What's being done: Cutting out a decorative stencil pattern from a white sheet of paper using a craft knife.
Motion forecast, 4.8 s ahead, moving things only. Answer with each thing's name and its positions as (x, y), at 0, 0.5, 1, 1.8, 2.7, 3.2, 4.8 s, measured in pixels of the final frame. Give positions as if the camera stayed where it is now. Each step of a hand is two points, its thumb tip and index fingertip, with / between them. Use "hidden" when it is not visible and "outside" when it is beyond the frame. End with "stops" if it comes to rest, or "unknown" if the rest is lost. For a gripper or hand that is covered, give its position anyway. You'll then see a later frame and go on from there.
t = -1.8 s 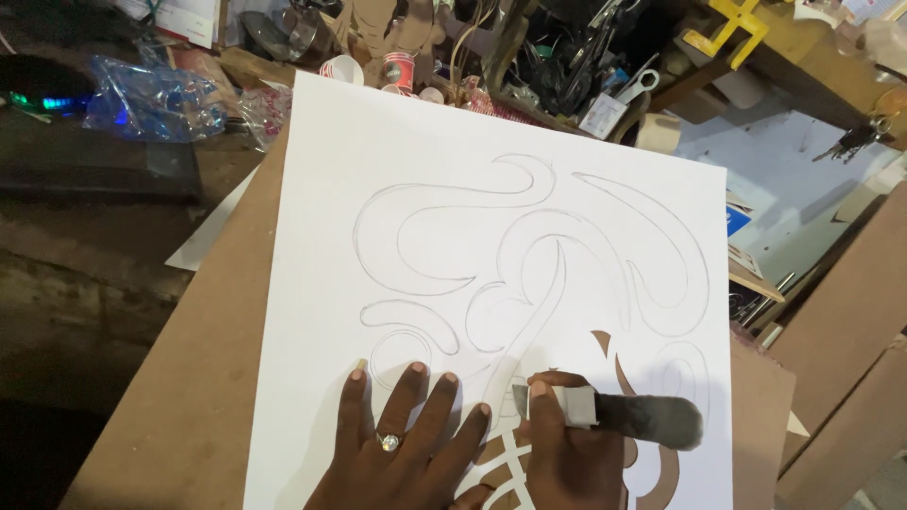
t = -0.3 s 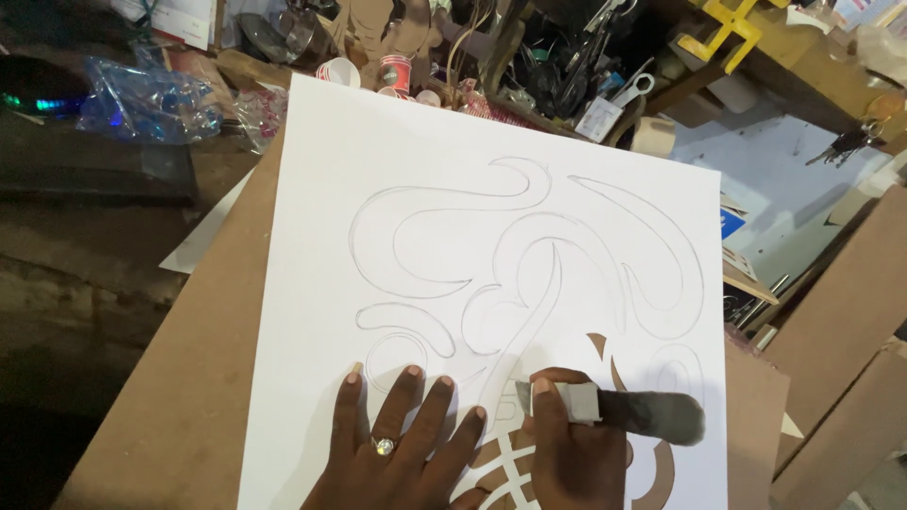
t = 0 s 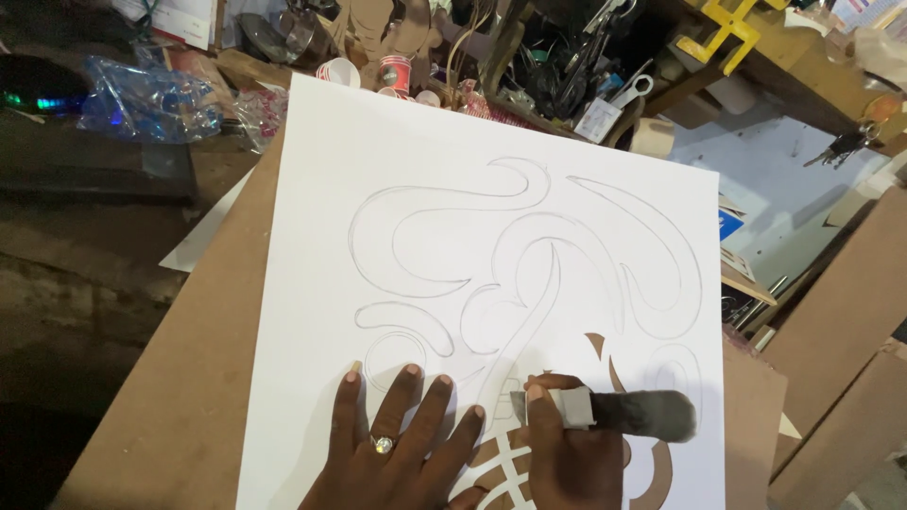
craft knife with dark taped handle: (604, 411) (613, 450) (595, 447) (589, 437) (598, 445) (591, 428) hidden
left hand: (483, 491)/(467, 412) (484, 487)/(468, 412) (481, 491)/(468, 411) (481, 492)/(467, 411) (483, 493)/(468, 411) (482, 489)/(466, 408) (465, 452)/(479, 404)
right hand: (533, 387)/(532, 390) (535, 421)/(543, 405) (532, 405)/(541, 405) (517, 409)/(518, 420) (534, 407)/(532, 407) (520, 405)/(520, 409) unknown

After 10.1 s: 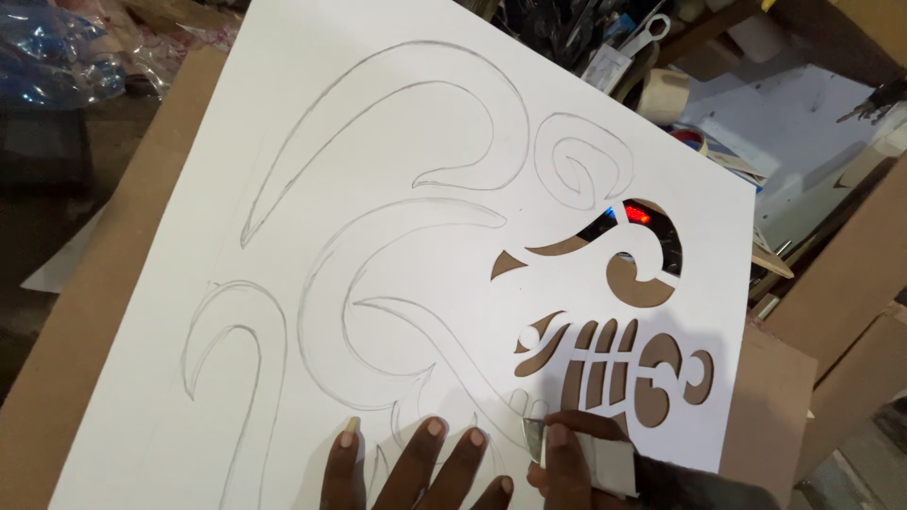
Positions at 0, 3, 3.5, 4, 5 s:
white paper stencil sheet: hidden (406, 346) (460, 308) (520, 336) (512, 331)

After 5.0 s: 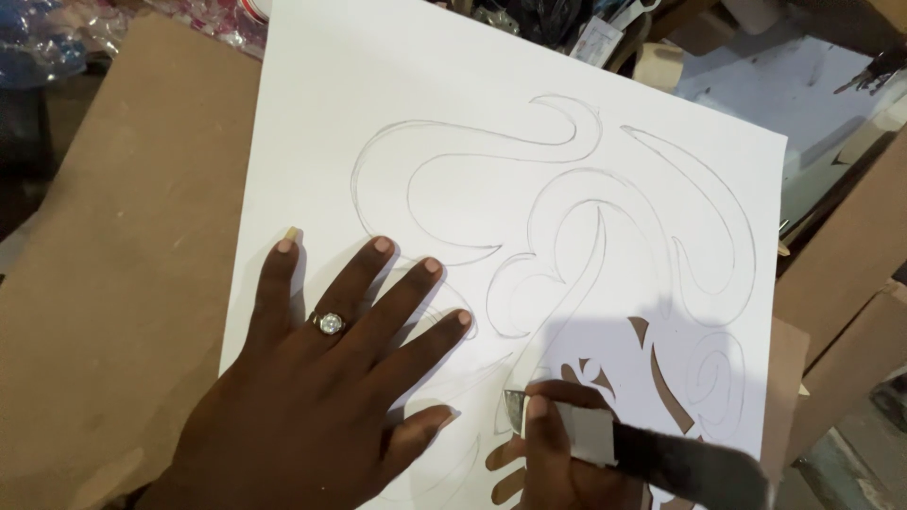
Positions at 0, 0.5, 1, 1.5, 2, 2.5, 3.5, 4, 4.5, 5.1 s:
white paper stencil sheet: (510, 305) (505, 309) (505, 308) (503, 305) (503, 304) (502, 305) (497, 308) stops
craft knife with dark taped handle: (635, 449) (626, 438) (618, 447) (605, 460) (644, 453) (645, 467) (616, 389) (608, 385) (589, 378) (613, 391)
left hand: (445, 423)/(455, 315) (447, 417)/(450, 315) (447, 419)/(447, 312) (443, 413)/(447, 314) (444, 451)/(468, 364) (456, 490)/(489, 393) (371, 463)/(454, 382) (366, 468)/(452, 386) (361, 463)/(451, 387) (369, 452)/(453, 378)
right hand: (536, 391)/(543, 396) (522, 391)/(531, 403) (522, 410)/(532, 412) (525, 410)/(539, 410) (553, 393)/(562, 385) (571, 408)/(571, 396) (508, 386)/(510, 385) (507, 392)/(508, 378) (502, 396)/(503, 382) (514, 401)/(518, 385)

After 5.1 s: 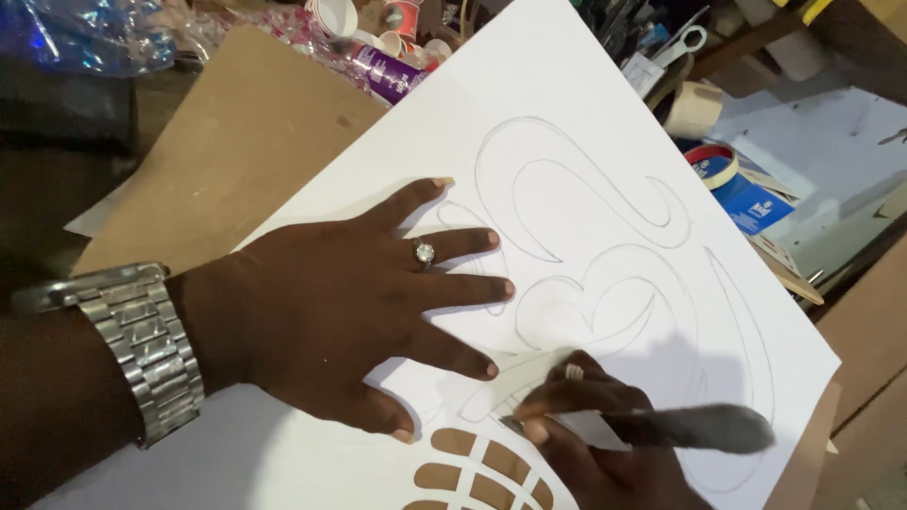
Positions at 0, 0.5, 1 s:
craft knife with dark taped handle: (638, 426) (611, 422) (598, 419)
right hand: (538, 427)/(542, 413) (510, 421)/(512, 414) (516, 430)/(510, 418)

